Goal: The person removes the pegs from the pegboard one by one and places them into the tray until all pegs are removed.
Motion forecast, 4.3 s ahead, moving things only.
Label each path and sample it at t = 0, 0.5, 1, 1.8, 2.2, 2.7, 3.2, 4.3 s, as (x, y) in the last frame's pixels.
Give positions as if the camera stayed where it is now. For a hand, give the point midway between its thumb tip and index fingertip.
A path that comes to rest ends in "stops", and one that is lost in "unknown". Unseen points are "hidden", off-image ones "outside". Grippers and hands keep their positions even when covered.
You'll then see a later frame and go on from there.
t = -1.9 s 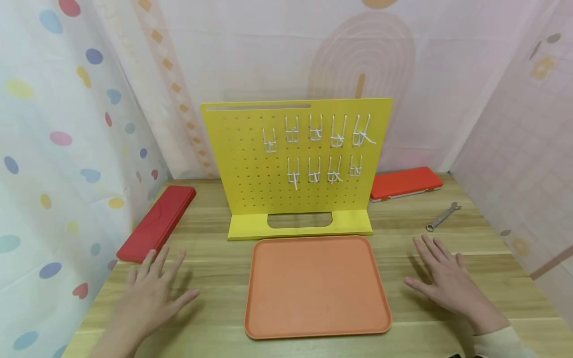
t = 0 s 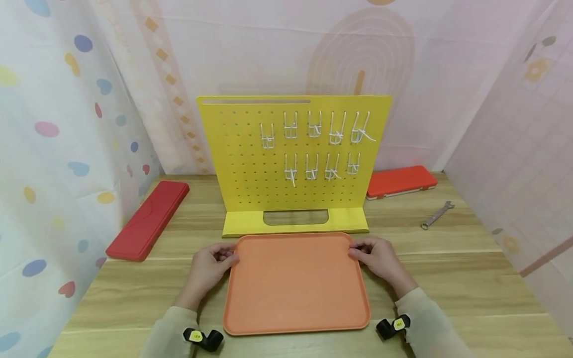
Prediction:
right hand: (335, 249) (334, 249) (335, 248) (348, 197) (353, 155) (344, 136) (341, 132) (342, 132)

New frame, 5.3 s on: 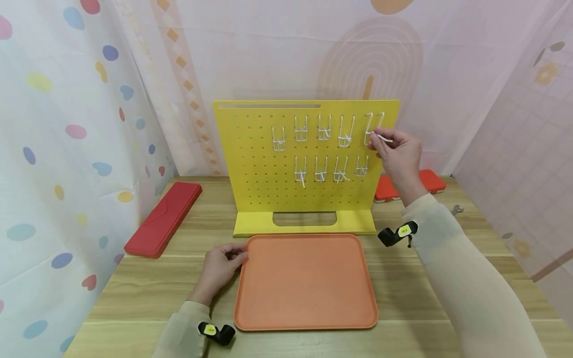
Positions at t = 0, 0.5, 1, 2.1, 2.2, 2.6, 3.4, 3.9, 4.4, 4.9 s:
white wire peg hook: (372, 132) (368, 155) (370, 183) (285, 245) (279, 248) (266, 254) (263, 259) stops
right hand: (357, 135) (354, 153) (359, 180) (270, 237) (264, 240) (249, 247) (246, 251) (245, 252) (245, 252) (261, 242)

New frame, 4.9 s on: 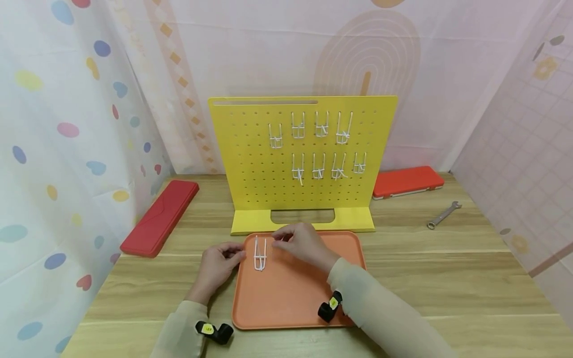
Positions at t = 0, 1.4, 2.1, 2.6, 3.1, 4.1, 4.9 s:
white wire peg hook: (360, 165) (360, 165) (359, 165) (359, 165) (359, 165) (361, 170) (355, 193)
right hand: (260, 240) (348, 173) (345, 170) (343, 169) (343, 170) (347, 174) (343, 189)

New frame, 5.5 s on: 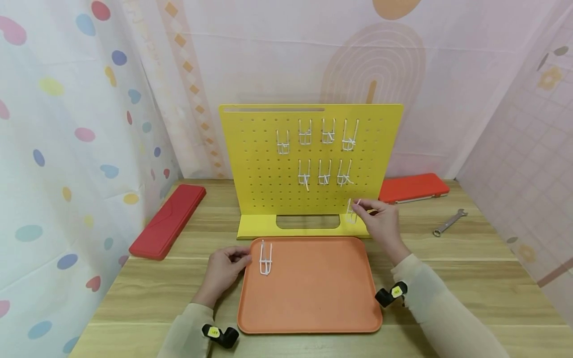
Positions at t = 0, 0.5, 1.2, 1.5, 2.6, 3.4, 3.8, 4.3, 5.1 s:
white wire peg hook: (353, 213) (336, 221) (296, 244) (290, 248) (288, 255) stops
right hand: (339, 203) (322, 212) (279, 232) (274, 237) (273, 246) stops

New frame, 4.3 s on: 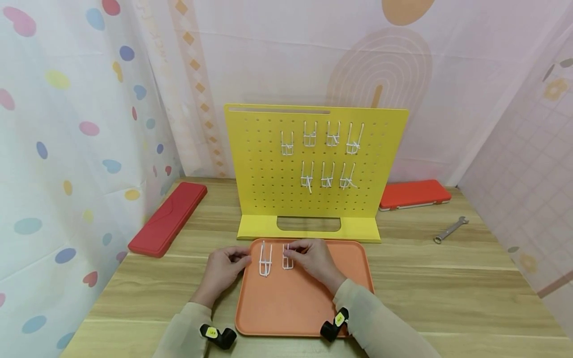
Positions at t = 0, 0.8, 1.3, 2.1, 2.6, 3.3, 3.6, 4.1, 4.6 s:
right hand: (271, 250) (272, 249) (275, 239) (310, 203) (341, 191) (341, 189) (337, 184) (333, 182) (332, 182)

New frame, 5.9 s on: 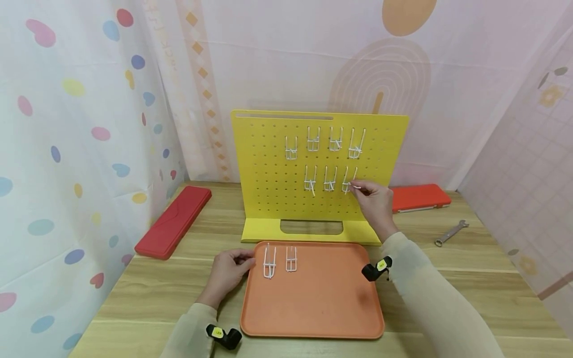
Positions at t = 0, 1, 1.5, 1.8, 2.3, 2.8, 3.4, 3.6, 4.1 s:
white wire peg hook: (348, 182) (350, 182) (350, 182) (349, 185) (348, 197) (344, 214) (326, 237) (322, 246) (316, 260)
right hand: (336, 185) (337, 184) (337, 183) (338, 185) (338, 196) (338, 204) (315, 225) (310, 232) (302, 247)

